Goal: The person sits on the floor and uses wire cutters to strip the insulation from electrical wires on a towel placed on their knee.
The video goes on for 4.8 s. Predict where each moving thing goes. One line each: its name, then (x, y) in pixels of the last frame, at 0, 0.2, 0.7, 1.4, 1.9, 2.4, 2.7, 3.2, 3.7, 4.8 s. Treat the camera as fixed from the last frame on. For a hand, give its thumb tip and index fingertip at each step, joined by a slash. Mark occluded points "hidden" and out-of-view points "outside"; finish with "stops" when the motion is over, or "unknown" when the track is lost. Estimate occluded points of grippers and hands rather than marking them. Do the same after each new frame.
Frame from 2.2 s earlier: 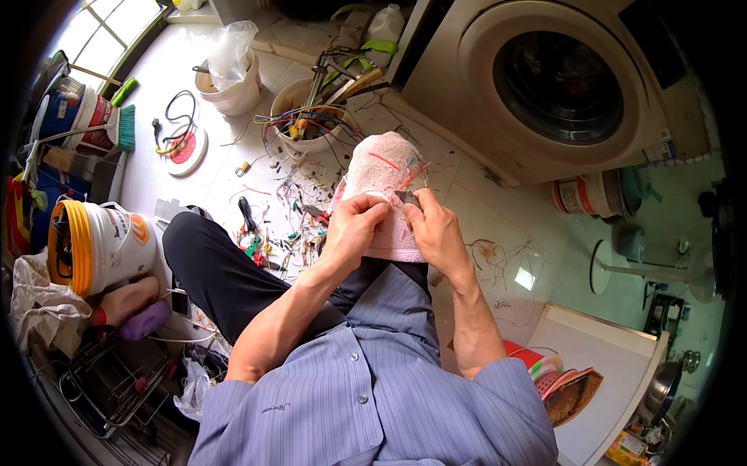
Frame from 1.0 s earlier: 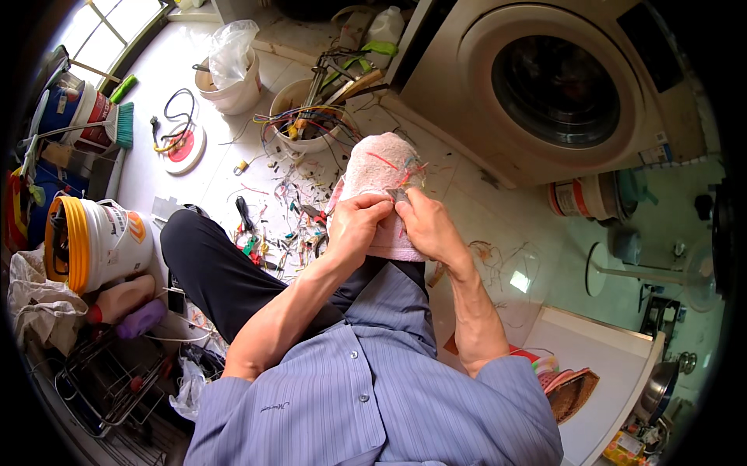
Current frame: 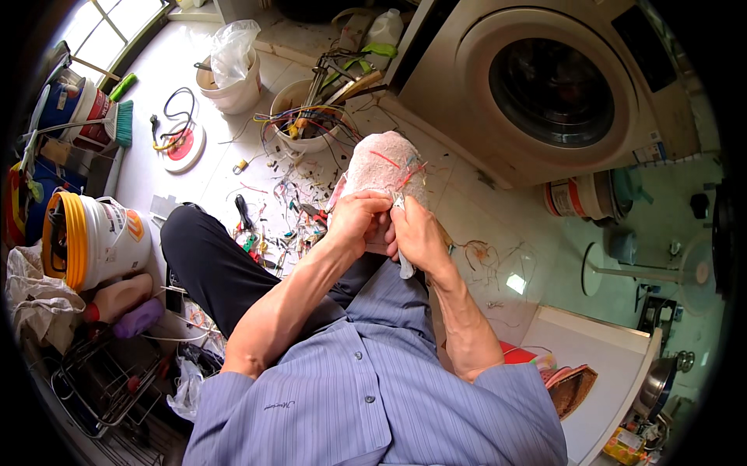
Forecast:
gray utility knife: (402, 227) (402, 229) (401, 230) (401, 224) (397, 207) (413, 239) (421, 232) (411, 219) (418, 214) (388, 205)
thin red and white wire: (392, 202) (392, 203) (391, 203) (388, 202) (386, 203) (386, 198) (390, 199) (389, 205) (391, 212) (338, 214)
left hand: (387, 202)/(389, 203) (387, 200)/(386, 203) (385, 203)/(384, 207) (383, 202)/(380, 204) (380, 204)/(373, 209) (384, 202)/(380, 208) (385, 205)/(383, 211) (387, 207)/(385, 214) (382, 216)/(382, 224) (318, 211)/(325, 211)
right hand: (395, 207)/(398, 220) (394, 209)/(397, 221) (392, 210)/(396, 221) (391, 210)/(395, 219) (391, 213)/(397, 215) (392, 208)/(394, 219) (408, 197)/(405, 210) (392, 194)/(396, 205) (404, 194)/(408, 204) (378, 212)/(386, 216)

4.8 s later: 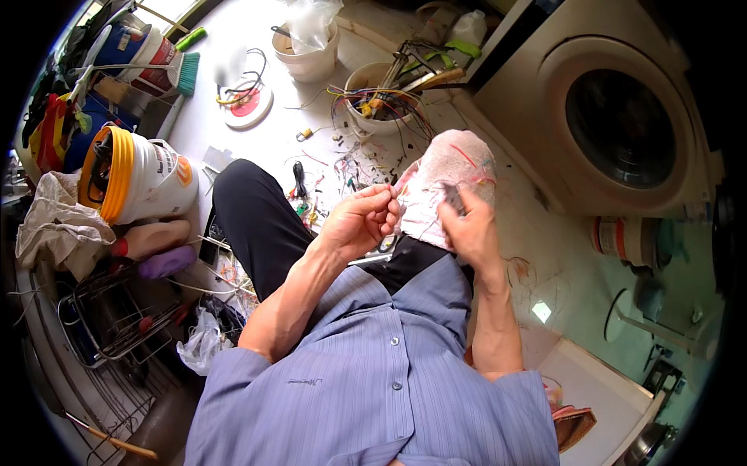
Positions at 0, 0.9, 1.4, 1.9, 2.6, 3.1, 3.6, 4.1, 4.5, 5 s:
gray utility knife: (454, 200) (450, 215) (449, 214) (461, 199) (432, 224) (498, 237) (458, 303) (489, 336) (505, 322) (503, 190)
thin red and white wire: (405, 198) (425, 216) (426, 224) (429, 212) (420, 213) (437, 203) (406, 217) (385, 194) (401, 197) (423, 202)
left hand: (385, 191)/(392, 192) (417, 222)/(419, 227) (420, 222)/(424, 231) (413, 215)/(419, 220) (407, 206)/(424, 215) (407, 202)/(420, 216) (394, 211)/(388, 218) (371, 194)/(375, 201) (378, 200)/(383, 206) (405, 212)/(409, 214)
right hand: (444, 205)/(450, 211) (429, 219)/(428, 214) (430, 221)/(432, 221) (437, 203)/(435, 204) (427, 219)/(429, 209) (492, 212)/(487, 214) (466, 285)/(462, 287) (491, 325)/(487, 325) (503, 314)/(500, 319) (497, 186)/(498, 178)

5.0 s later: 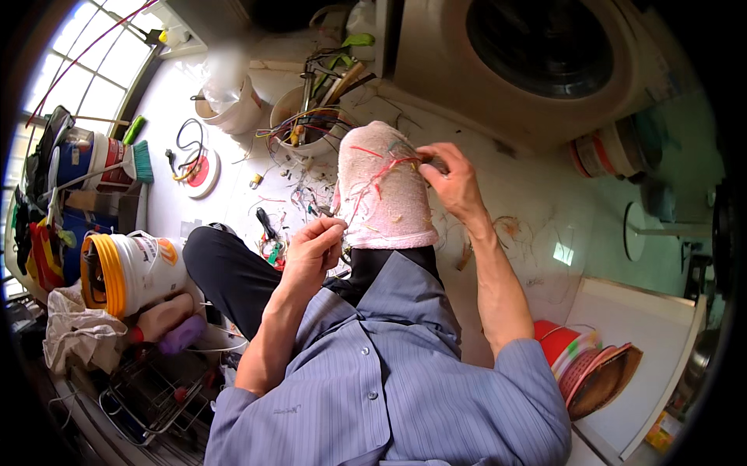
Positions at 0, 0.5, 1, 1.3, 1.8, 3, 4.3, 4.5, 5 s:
gray utility knife: (434, 165) (407, 193) (392, 203) (385, 200) (399, 199) (388, 202) stops
thin red and white wire: (354, 211) (356, 208) (347, 211) (357, 201) (371, 204) (383, 190) stops
left hand: (339, 227)/(346, 227) (335, 219)/(345, 221) (297, 222)/(297, 213) (353, 208)/(357, 208) (367, 210)/(371, 215) (374, 200)/(378, 204) (374, 198)/(372, 199) (376, 201)/(372, 200) (371, 207)/(370, 206)
right hand: (425, 164)/(424, 155) (380, 195)/(381, 201) (365, 194)/(369, 204) (359, 196)/(364, 203) (377, 187)/(378, 201) (400, 212)/(393, 192) stops

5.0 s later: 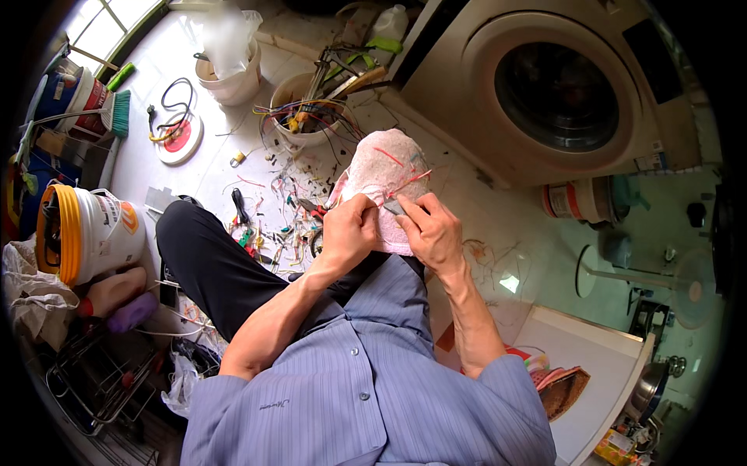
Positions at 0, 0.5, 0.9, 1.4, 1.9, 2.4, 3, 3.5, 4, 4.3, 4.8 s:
gray utility knife: (396, 209) (402, 204) (428, 203) (419, 204) (425, 205) (417, 225) (448, 209) (409, 208) (407, 219) (399, 225) (422, 223)
thin red and white wire: (390, 195) (382, 206) (394, 213) (391, 214) (394, 215) (394, 214) (393, 201) (382, 220) stops
left hand: (373, 209)/(371, 208) (373, 212)/(375, 218) (386, 213)/(383, 223) (384, 219)/(383, 225) (386, 220)/(390, 222) (388, 222)/(394, 218) (373, 217)/(376, 221) (373, 221)/(374, 226) (372, 216)/(374, 220) (375, 218)/(377, 222) (371, 217)/(371, 220)
right hand: (401, 221)/(401, 198) (404, 219)/(406, 197) (409, 204)/(403, 207) (398, 206)/(400, 217) (402, 203)/(405, 212) (399, 222)/(398, 217) (424, 208)/(419, 218) (389, 216)/(392, 227) (393, 212)/(393, 200) (391, 223)/(391, 216) (404, 219)/(398, 206)

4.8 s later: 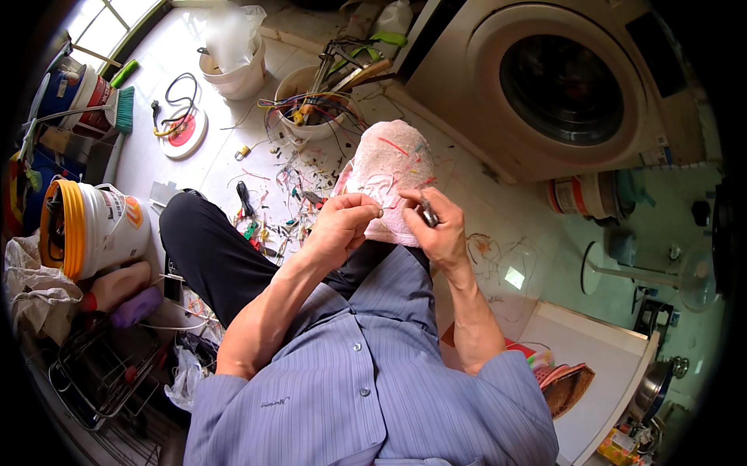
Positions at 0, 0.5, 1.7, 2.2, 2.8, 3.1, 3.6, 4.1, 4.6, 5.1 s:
gray utility knife: (427, 214) (399, 223) (467, 230) (478, 219) (428, 198) (420, 194) (408, 188) (394, 183) (398, 190) (394, 217)
thin red and white wire: (391, 207) (384, 211) (390, 216) (386, 199) (374, 199) (363, 196) (351, 205) (365, 202) (374, 207) (371, 206)
left hand: (376, 209)/(376, 212) (379, 212)/(377, 217) (367, 207)/(366, 211) (345, 198)/(344, 202) (333, 199)/(334, 197) (327, 199)/(329, 198) (307, 217)/(311, 219) (269, 212)/(265, 190) (362, 221)/(360, 212) (362, 213)/(364, 217)
right hand: (409, 211)/(404, 198) (397, 219)/(397, 203) (431, 232)/(423, 232) (450, 221)/(449, 222) (408, 203)/(412, 196) (402, 198)/(407, 191) (392, 196)/(395, 196) (383, 200)/(389, 204) (387, 207)/(391, 205) (395, 212)/(389, 197)

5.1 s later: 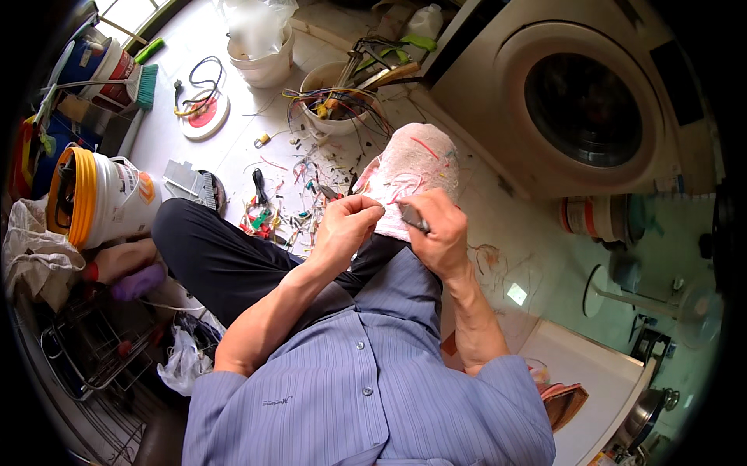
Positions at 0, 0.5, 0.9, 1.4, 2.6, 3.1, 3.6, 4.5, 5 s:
gray utility knife: (413, 217) (423, 221) (500, 193) (430, 221) (428, 218) (433, 216) (419, 207) (415, 217) (453, 202)
thin red and white wire: (391, 204) (398, 213) (420, 206) (403, 211) (406, 216) (401, 202) (401, 207) (392, 212) (402, 205)
left hand: (381, 210)/(382, 214) (393, 217)/(395, 222) (386, 209)/(387, 214) (395, 216)/(398, 219) (394, 220)/(395, 220) (383, 201)/(383, 206) (387, 207)/(386, 214) (385, 214)/(386, 220) (375, 207)/(377, 212)
right hand: (414, 212)/(410, 196) (409, 218)/(407, 215) (464, 192)/(459, 189) (411, 217)/(411, 209) (428, 210)/(432, 211) (414, 218)/(417, 222) (400, 214)/(398, 220) (401, 214)/(406, 215) (429, 204)/(422, 209)

